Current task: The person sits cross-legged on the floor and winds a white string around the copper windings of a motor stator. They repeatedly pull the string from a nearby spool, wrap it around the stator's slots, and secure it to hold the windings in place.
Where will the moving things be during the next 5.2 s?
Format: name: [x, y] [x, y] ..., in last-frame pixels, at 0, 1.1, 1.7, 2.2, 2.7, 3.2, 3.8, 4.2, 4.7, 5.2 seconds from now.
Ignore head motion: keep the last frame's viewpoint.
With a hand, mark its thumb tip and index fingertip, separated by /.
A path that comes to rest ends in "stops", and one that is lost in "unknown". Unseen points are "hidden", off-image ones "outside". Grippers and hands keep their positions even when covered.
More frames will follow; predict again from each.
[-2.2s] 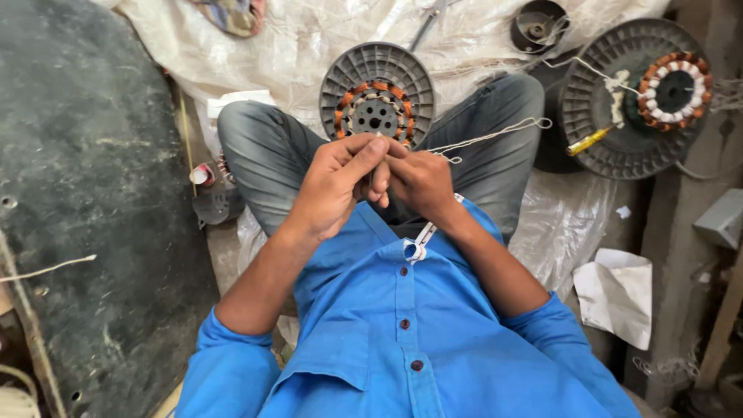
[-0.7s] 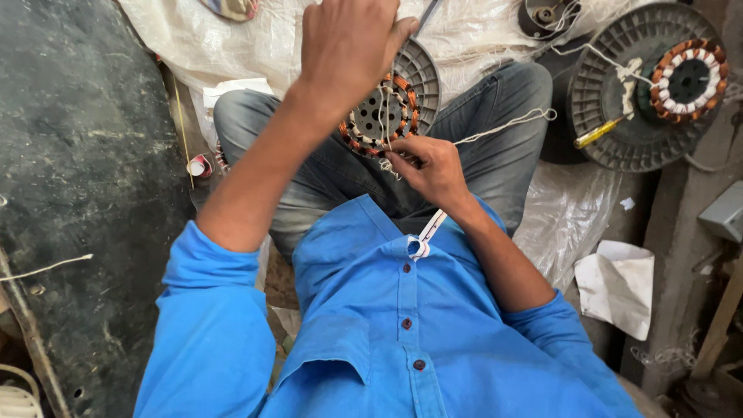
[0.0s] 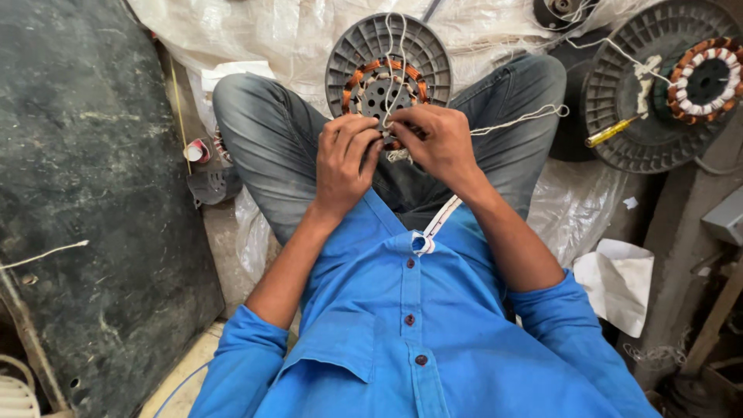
white string: [390, 110] [447, 153] [450, 156] [405, 211] [395, 207] [405, 212] [452, 167] [433, 195] [471, 171] [504, 171]
left hand: [381, 144]/[378, 133] [393, 157]/[387, 133] [394, 157]/[387, 133] [390, 159]/[386, 134] [378, 158]/[380, 134] [387, 207]/[403, 194] [392, 202]/[389, 189] [413, 199]/[420, 185] [339, 163]/[345, 153] [405, 196]/[407, 183]
right hand: [393, 128]/[393, 117] [488, 146]/[475, 152] [417, 160]/[430, 148] [420, 244]/[422, 241] [378, 259]/[375, 253] [393, 251]/[393, 246] [487, 196]/[464, 195] [473, 209]/[453, 210] [587, 138]/[598, 140] [410, 199]/[410, 176]

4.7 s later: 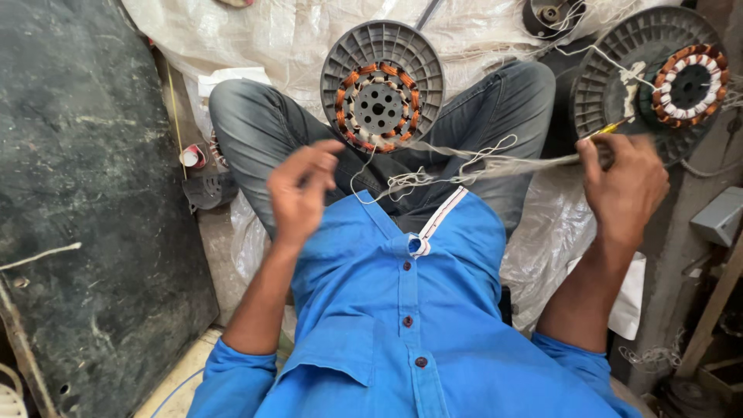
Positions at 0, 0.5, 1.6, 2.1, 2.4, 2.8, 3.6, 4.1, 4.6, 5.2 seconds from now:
white string: [464, 172] [496, 170] [420, 179] [420, 179] [420, 179] [420, 180] [469, 176] [431, 185] [431, 187] [487, 165]
left hand: [334, 162]/[340, 152] [399, 195]/[401, 182] [379, 159]/[365, 153] [373, 162]/[366, 157] [369, 166]/[368, 158] [353, 147]/[349, 139] [397, 177]/[396, 174] [398, 198]/[405, 202] [366, 186]/[392, 184] [395, 177]/[416, 181]
right hand: [576, 139]/[587, 142] [404, 198]/[404, 175] [417, 120]/[421, 119] [411, 111]/[415, 108] [400, 111]/[405, 106] [386, 111]/[390, 101] [391, 215]/[386, 203] [439, 186]/[441, 177] [426, 168]/[417, 156] [562, 91]/[591, 57]

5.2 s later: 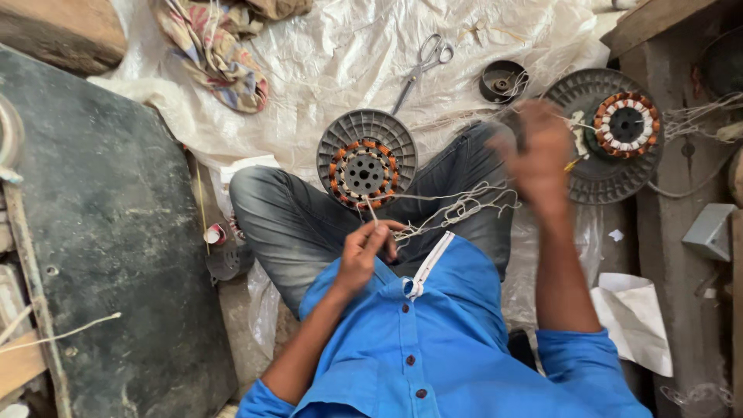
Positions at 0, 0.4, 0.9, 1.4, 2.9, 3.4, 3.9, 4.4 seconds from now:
white string: [459, 209] [411, 227] [439, 224] [425, 234] [413, 237] [409, 239] [411, 228] [411, 230]
right hand: [508, 143]/[524, 115] [429, 199]/[425, 199] [481, 167]/[487, 135] [423, 192]/[427, 170] [403, 203]/[409, 180] [397, 211]/[394, 195] [393, 208]/[402, 188] [406, 199]/[412, 194]

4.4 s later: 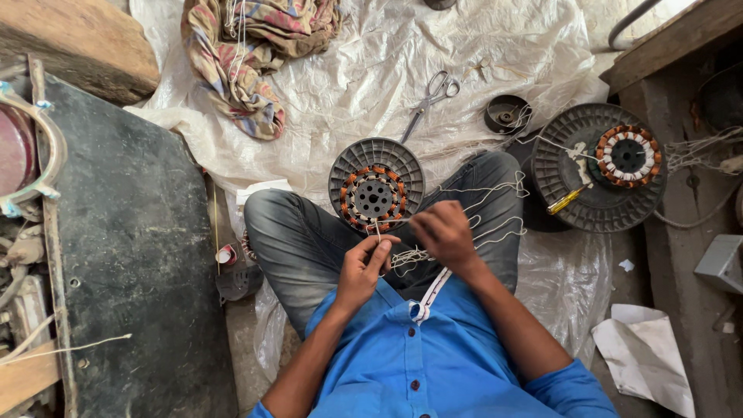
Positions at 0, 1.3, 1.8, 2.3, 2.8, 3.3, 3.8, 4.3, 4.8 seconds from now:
white string: [418, 253] [461, 207] [458, 190] [459, 227] [460, 213] [459, 223] [463, 227] [469, 194] [497, 204]
left hand: [386, 244]/[398, 243] [397, 248]/[406, 244] [390, 248]/[394, 240] [377, 238]/[384, 233] [379, 227]/[372, 211] [372, 226]/[367, 213] [370, 222]/[374, 218] [356, 222]/[363, 216] [366, 226]/[374, 221]
right hand: [414, 224]/[419, 218] [436, 218]/[448, 193] [520, 157]/[522, 154] [394, 254]/[390, 249] [401, 260]/[397, 264] [448, 235]/[441, 247] [500, 171]/[520, 177] [528, 187]/[514, 190] [434, 211]/[454, 216]

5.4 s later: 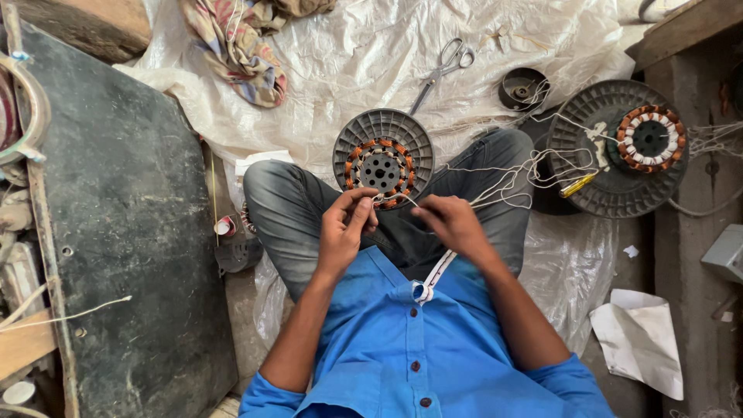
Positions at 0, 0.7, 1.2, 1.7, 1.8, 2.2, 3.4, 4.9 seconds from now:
white string: [505, 186] [515, 185] [515, 184] [524, 188] [525, 188] [523, 187] [515, 185] [512, 187]
left hand: [367, 201]/[377, 195] [377, 214]/[389, 211] [366, 209]/[380, 207] [381, 204]/[395, 197] [383, 199]/[396, 192] [388, 162]/[387, 127] [382, 208]/[381, 194] [391, 213]/[382, 189]
right hand: [421, 211]/[423, 209] [416, 205]/[434, 188] [472, 213]/[464, 212] [413, 212]/[414, 194] [397, 219]/[393, 202] [390, 209]/[393, 200] [396, 195]/[399, 190] [428, 218]/[424, 213]

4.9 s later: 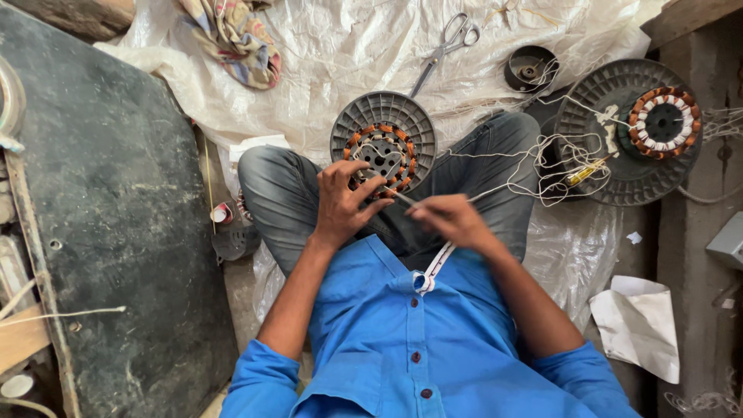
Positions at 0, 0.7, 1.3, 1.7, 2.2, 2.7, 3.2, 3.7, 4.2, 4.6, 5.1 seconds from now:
left hand: [390, 204]/[381, 180] [387, 203]/[380, 180] [372, 200]/[370, 178] [374, 203]/[375, 184] [411, 258]/[414, 250] [394, 252]/[398, 238] [407, 231]/[405, 208] [381, 218]/[377, 211] [386, 219]/[378, 214] [381, 204]/[374, 208] [374, 201]/[361, 201]
right hand: [429, 208]/[424, 203] [395, 221]/[389, 215] [422, 190]/[416, 216] [397, 236]/[404, 245] [441, 161]/[443, 154] [438, 160]/[437, 158] [411, 229]/[407, 220] [409, 221]/[412, 210] [398, 225]/[398, 215] [397, 205]/[398, 198] [400, 168]/[400, 163]

